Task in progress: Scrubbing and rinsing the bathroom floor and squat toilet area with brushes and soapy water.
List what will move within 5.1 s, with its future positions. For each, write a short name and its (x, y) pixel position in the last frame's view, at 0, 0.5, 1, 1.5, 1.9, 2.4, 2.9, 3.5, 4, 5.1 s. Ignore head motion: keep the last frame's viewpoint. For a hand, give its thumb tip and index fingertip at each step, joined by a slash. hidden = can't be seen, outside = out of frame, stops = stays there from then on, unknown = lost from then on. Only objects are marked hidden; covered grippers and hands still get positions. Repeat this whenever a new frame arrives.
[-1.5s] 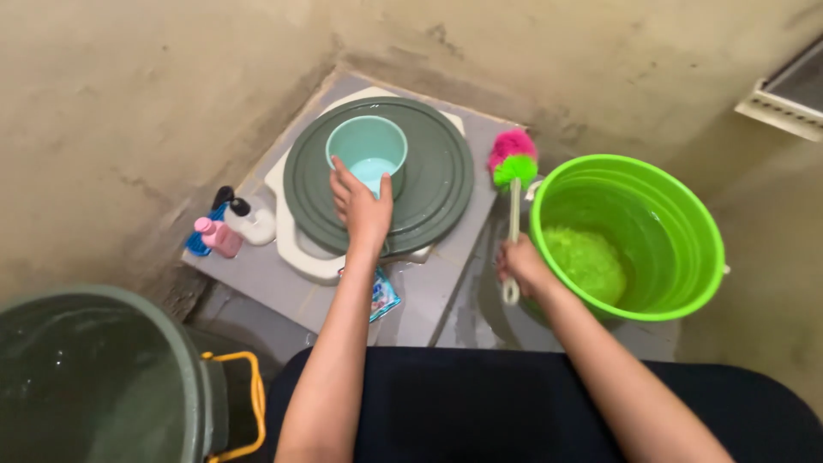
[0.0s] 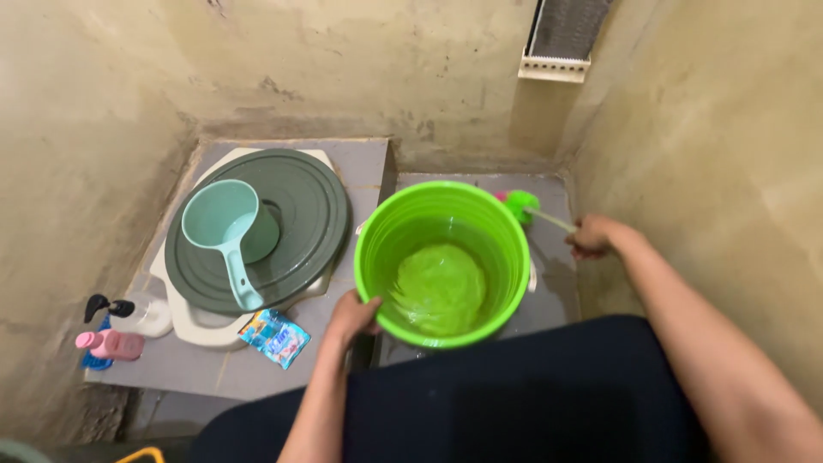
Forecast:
pink and green toilet brush: (530, 211) (429, 204) (520, 192) (542, 201) (495, 240) (449, 201) (425, 181) (449, 192) (516, 193) (533, 197)
bright green bucket: (441, 265) (420, 275) (418, 264) (425, 269) (424, 269) (424, 261) (417, 253) (421, 261) (426, 268) (426, 270)
left hand: (377, 298)/(376, 300) (384, 216)/(369, 213) (383, 211)/(375, 212) (384, 210)/(376, 208) (381, 209)/(374, 205) (381, 210)/(375, 207) (383, 210)/(376, 209) stops
right hand: (566, 239)/(571, 244) (501, 240)/(497, 227) (552, 229)/(561, 244) (550, 249)/(554, 267) (547, 283)/(555, 293) (503, 236)/(515, 242) (475, 216)/(487, 226) (495, 224)/(507, 231) (545, 249)/(552, 221) (570, 251)/(569, 227)

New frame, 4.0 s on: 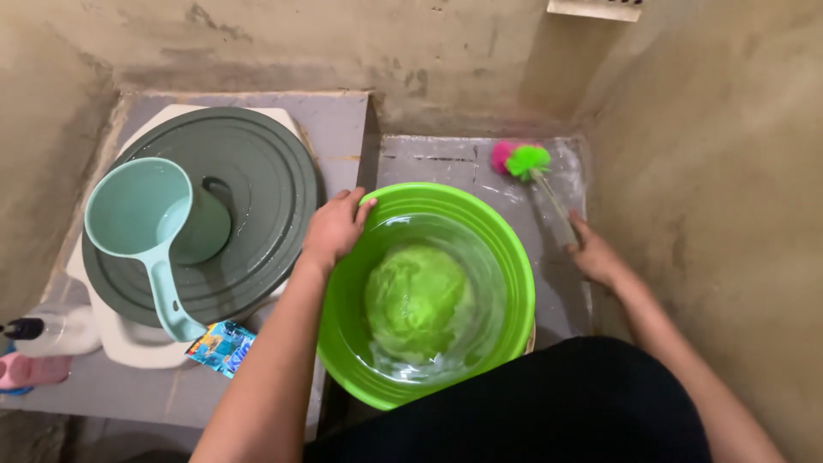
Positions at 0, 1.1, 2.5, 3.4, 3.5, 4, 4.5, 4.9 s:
pink and green toilet brush: (534, 174) (552, 177) (573, 219) (432, 154) (410, 161) (411, 170) (545, 214) (559, 219)
right hand: (564, 245)/(574, 210) (592, 245)/(592, 216) (585, 301)/(595, 274) (488, 208)/(477, 185) (470, 200)/(465, 193) (485, 235)/(482, 230) (578, 302)/(584, 270) (566, 304)/(575, 275)

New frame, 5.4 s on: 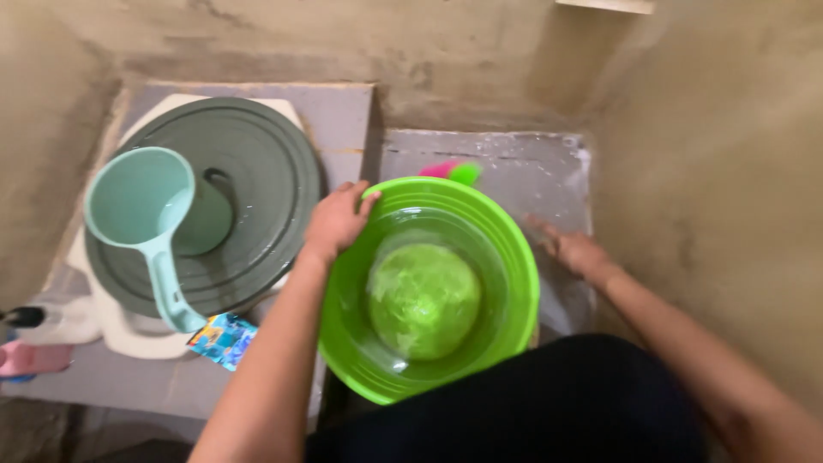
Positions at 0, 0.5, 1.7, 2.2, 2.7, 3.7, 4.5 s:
pink and green toilet brush: (468, 176) (419, 159) (567, 167) (541, 218) (516, 209) (565, 125) (506, 109)
right hand: (540, 243)/(532, 213) (492, 203)/(479, 182) (569, 245)/(582, 216) (577, 305)/(590, 272) (554, 322)/(563, 274) (603, 183)/(600, 167) (569, 152)/(561, 144)

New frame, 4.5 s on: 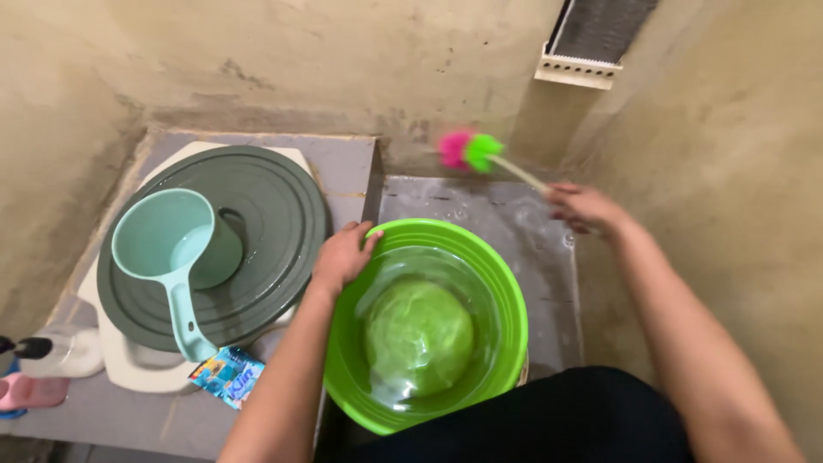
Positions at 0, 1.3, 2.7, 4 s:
pink and green toilet brush: (492, 158) (425, 199) (405, 163) (386, 142)
bright green bucket: (424, 325) (429, 319) (432, 315) (435, 310)
right hand: (549, 197)/(542, 190) (493, 245)/(483, 229) (456, 189)/(444, 172) (456, 183)/(446, 165)

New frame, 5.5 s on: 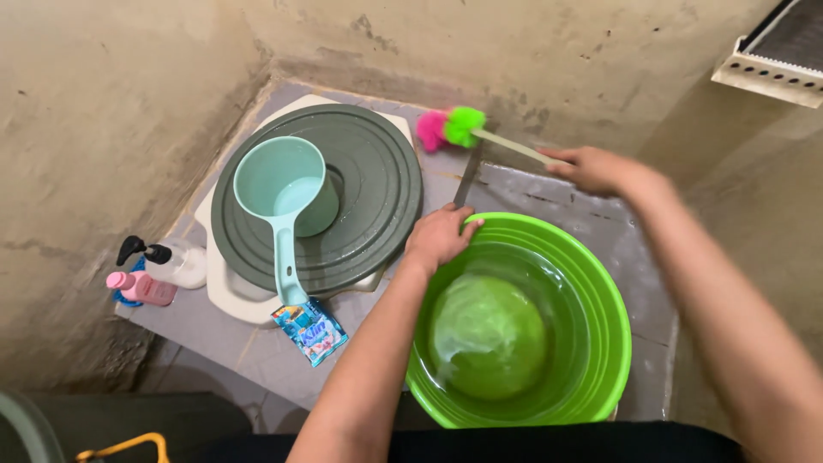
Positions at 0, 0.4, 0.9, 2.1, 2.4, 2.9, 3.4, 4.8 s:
pink and green toilet brush: (477, 131) (468, 135) (431, 109) (471, 122) (437, 106) (501, 125) (459, 124) (576, 262)
bright green bucket: (517, 322) (518, 322) (518, 320) (522, 319) (519, 309) (518, 319) (519, 320) (492, 328)
right hand: (547, 170)/(538, 149) (534, 184)/(524, 160) (480, 149)/(477, 128) (564, 156)/(579, 132) (505, 140)/(527, 137) (569, 167)/(588, 167) (524, 178)/(541, 175) (613, 352)/(621, 351)

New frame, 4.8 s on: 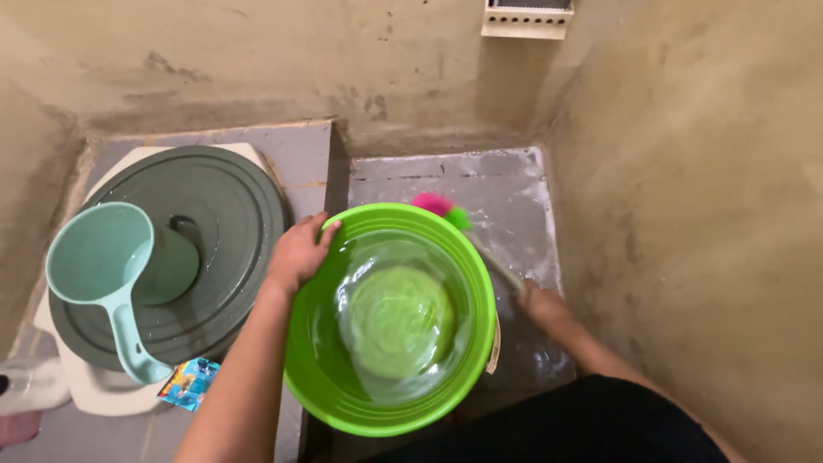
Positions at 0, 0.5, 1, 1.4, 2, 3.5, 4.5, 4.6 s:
pink and green toilet brush: (464, 229) (545, 246) (505, 262) (511, 210) (473, 181) (300, 156) stops
right hand: (516, 297)/(524, 293) (553, 334)/(560, 338) (551, 348)/(560, 346) (534, 277)/(541, 280) (516, 228)/(528, 240) (382, 174)/(360, 141) (370, 143)/(345, 119) (373, 147)/(350, 130)

